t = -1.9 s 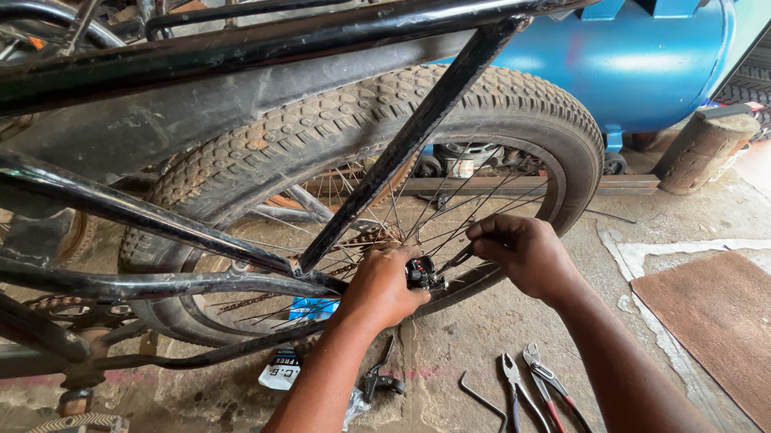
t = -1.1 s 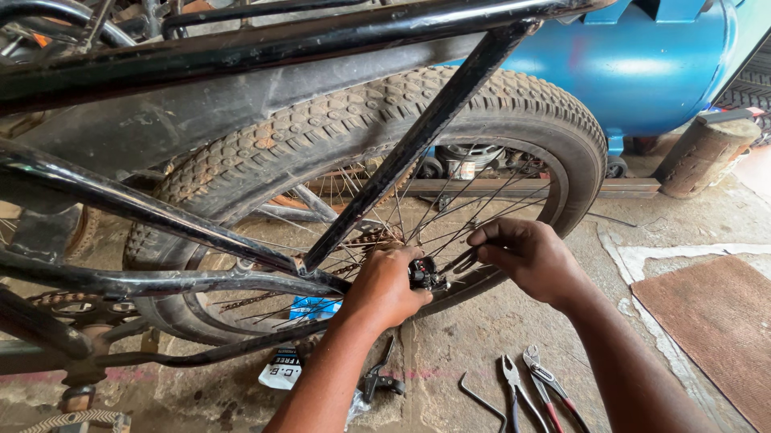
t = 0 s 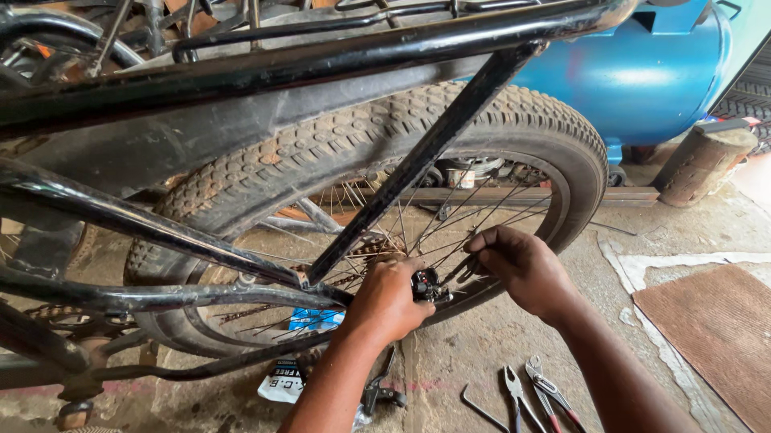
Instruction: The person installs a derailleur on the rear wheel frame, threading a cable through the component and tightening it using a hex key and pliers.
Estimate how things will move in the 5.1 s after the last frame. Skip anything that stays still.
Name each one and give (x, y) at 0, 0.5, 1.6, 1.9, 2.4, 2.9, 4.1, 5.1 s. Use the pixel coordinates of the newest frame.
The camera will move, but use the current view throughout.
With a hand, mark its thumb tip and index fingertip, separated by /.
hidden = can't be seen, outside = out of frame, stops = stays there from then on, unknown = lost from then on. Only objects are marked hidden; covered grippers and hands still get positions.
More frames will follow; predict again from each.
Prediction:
small metal wrench: (463, 267) (468, 270) (468, 267) (473, 260) hidden hidden hidden (497, 231)
bicycle wheel with knobby tire: (376, 229) (376, 229) (376, 229) (376, 229) (395, 220) (401, 224) (396, 227) (410, 227)
black bicycle with cargo rack: (243, 197) (243, 197) (243, 197) (243, 197) (243, 197) (227, 190) (204, 206) (221, 209)
left hand: (432, 308)/(420, 263) (432, 308)/(420, 263) (434, 304)/(422, 259) (432, 306)/(420, 262) (340, 32)/outside (321, 72)/outside (300, 101)/(259, 46) (289, 119)/(254, 58)
right hand: (482, 254)/(471, 249) (485, 258)/(480, 252) (475, 245)/(478, 252) (492, 228)/(485, 229) (541, 214)/(524, 222) (485, 178)/(463, 200) (505, 228)/(497, 239) (494, 236)/(475, 232)

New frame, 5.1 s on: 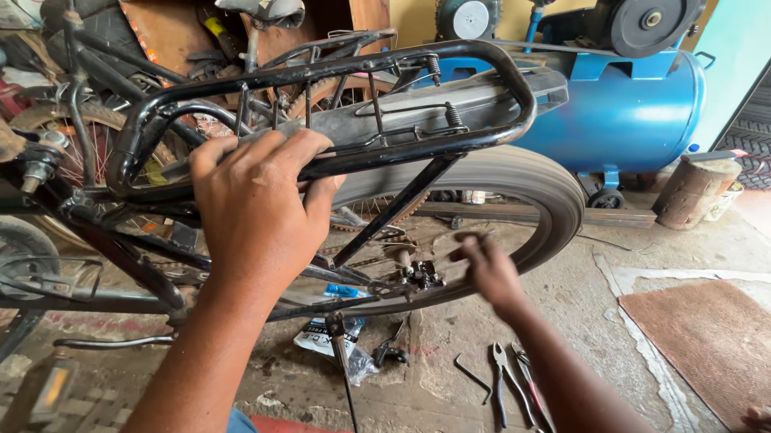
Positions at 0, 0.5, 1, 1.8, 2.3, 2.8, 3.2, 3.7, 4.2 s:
small metal wrench: (464, 238) (493, 284) (463, 329) (449, 382) stops
L-shaped hex key: (472, 378) (472, 378) (472, 378) (468, 374) (457, 302) (460, 261) (443, 271) (435, 265) (438, 300)
black derailleur mechanism: (422, 275) (422, 275) (416, 281) (407, 290) (397, 287) (402, 291) (416, 283) (419, 282) (422, 285)
bicycle wheel with knobby tire: (410, 235) (388, 234) stops
left hand: (336, 174)/(324, 150) (343, 168)/(329, 141) (463, 257)/(463, 214) (421, 299)/(404, 260) (420, 292)/(411, 258) (423, 304)/(416, 266) stops
right hand: (468, 243)/(457, 241) (476, 263)/(488, 285) (453, 332)/(460, 327) (477, 388)/(481, 384) (453, 324)/(446, 319) (455, 280)/(446, 275) (447, 281)/(447, 278) (444, 277)/(445, 272) (440, 276)/(441, 277)

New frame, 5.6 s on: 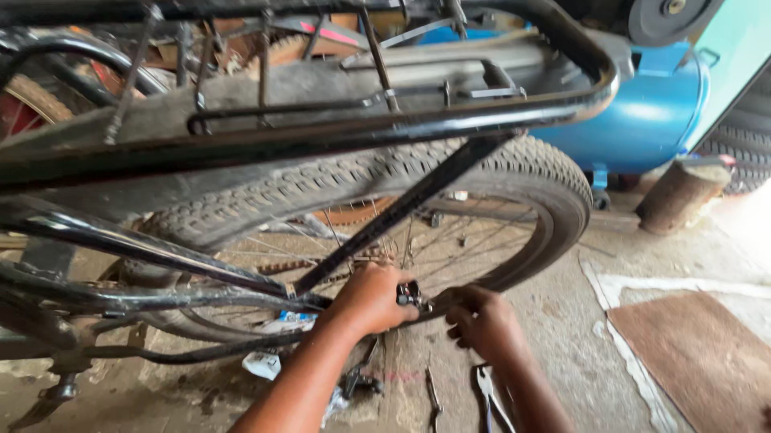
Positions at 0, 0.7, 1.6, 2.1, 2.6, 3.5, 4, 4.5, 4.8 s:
L-shaped hex key: (443, 306) (431, 298) (423, 300) (441, 292) (433, 302) (416, 320) (407, 288) hidden hidden
black derailleur mechanism: (412, 296) (408, 301) (396, 299) stops
left hand: (415, 315)/(413, 277) (394, 310)/(384, 292) (379, 308)/(373, 293) (382, 309)/(370, 286) (382, 307)/(373, 296) (380, 305)/(372, 293) stops
right hand: (449, 308)/(442, 295) (437, 297)/(433, 291) (423, 293)/(422, 291) (447, 277)/(443, 277) (400, 291)/(399, 289) (407, 323)/(422, 322) (410, 294)/(407, 280) (396, 291)/(391, 285) (402, 291)/(410, 295)

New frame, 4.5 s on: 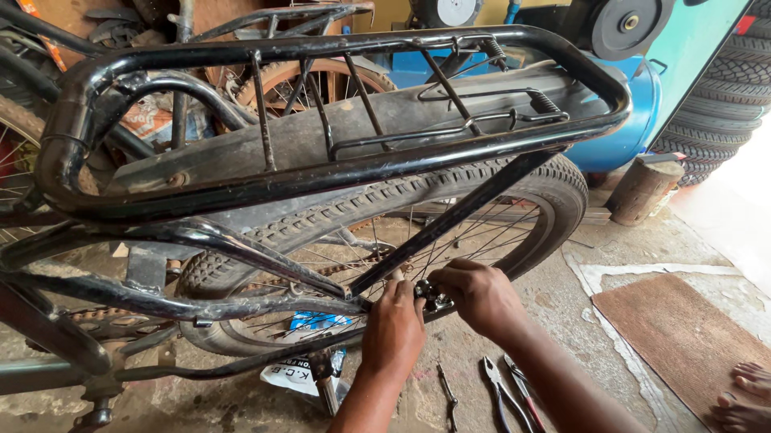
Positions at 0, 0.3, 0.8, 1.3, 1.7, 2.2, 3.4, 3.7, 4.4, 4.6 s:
L-shaped hex key: hidden hidden hidden hidden (463, 259) (456, 286) (452, 292) (453, 295) hidden hidden
black derailleur mechanism: (429, 295) (429, 292) (430, 291) (437, 291) (439, 289) (440, 292) (440, 292) (442, 295) stops
bicycle wheel with knobby tire: (388, 255) (388, 255) (388, 255) (388, 255) (388, 255) (388, 255) (388, 255) (388, 255) (393, 241) (397, 241)
left hand: (422, 298)/(409, 289) (421, 299)/(407, 286) (421, 295)/(411, 283) (444, 315)/(419, 269) (445, 311)/(417, 264) (447, 314)/(416, 268) (445, 313)/(420, 273) (444, 314)/(419, 277) (465, 243)/(440, 199) (458, 257)/(424, 209)
right hand: (436, 283)/(430, 278) (443, 281)/(445, 285) (446, 281)/(456, 294) (452, 285)/(445, 279) (474, 261)/(468, 260) (468, 284)/(461, 277) (458, 283)/(456, 284) (461, 285)/(456, 290) (524, 246)/(520, 246) (524, 230)/(507, 229)

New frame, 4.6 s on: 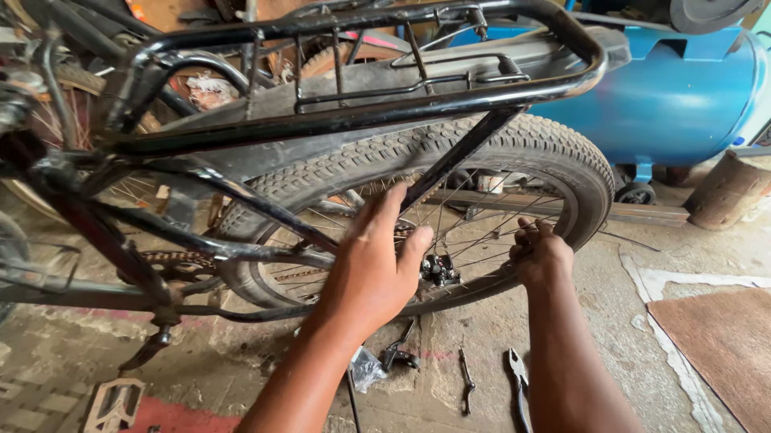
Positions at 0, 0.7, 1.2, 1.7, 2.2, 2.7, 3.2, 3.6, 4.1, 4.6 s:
left hand: (422, 222)/(401, 180) (409, 220)/(409, 193) (407, 227)/(401, 191) (410, 220)/(403, 181) (431, 279)/(423, 249) (423, 271)/(425, 258) (424, 272)/(424, 255) (437, 281)/(423, 254) (430, 289)/(424, 252) (445, 289)/(426, 250)
right hand: (544, 221)/(527, 220) (464, 223)/(464, 210) (481, 236)/(475, 240) (446, 259)/(445, 251) (441, 260)/(441, 256) (442, 266)/(441, 261) (437, 264)/(434, 257) (447, 258)/(455, 267) (450, 258)/(447, 263) (472, 270)/(467, 269)

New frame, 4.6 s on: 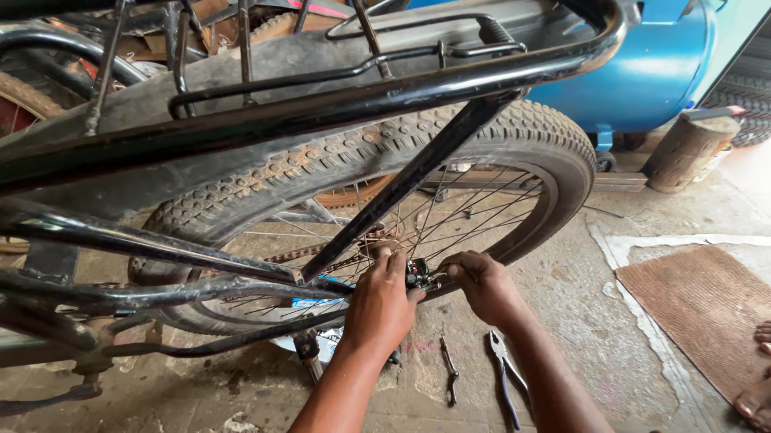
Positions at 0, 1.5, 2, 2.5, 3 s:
L-shaped hex key: (438, 273) (432, 275) (468, 281) (467, 248) (434, 345)
black derailleur mechanism: (419, 275) (420, 276) (420, 278) (399, 298) (343, 351)
black bicycle with cargo rack: (243, 202) (243, 202) (243, 202) (243, 202) (181, 200)
left hand: (423, 294)/(397, 251) (423, 296)/(394, 251) (422, 292)/(398, 260) (437, 282)/(412, 219) (268, 157)/(164, 61)
right hand: (449, 269)/(444, 267) (435, 270)/(434, 269) (441, 264)/(444, 276) (470, 251)/(467, 264) (427, 343)/(435, 335)

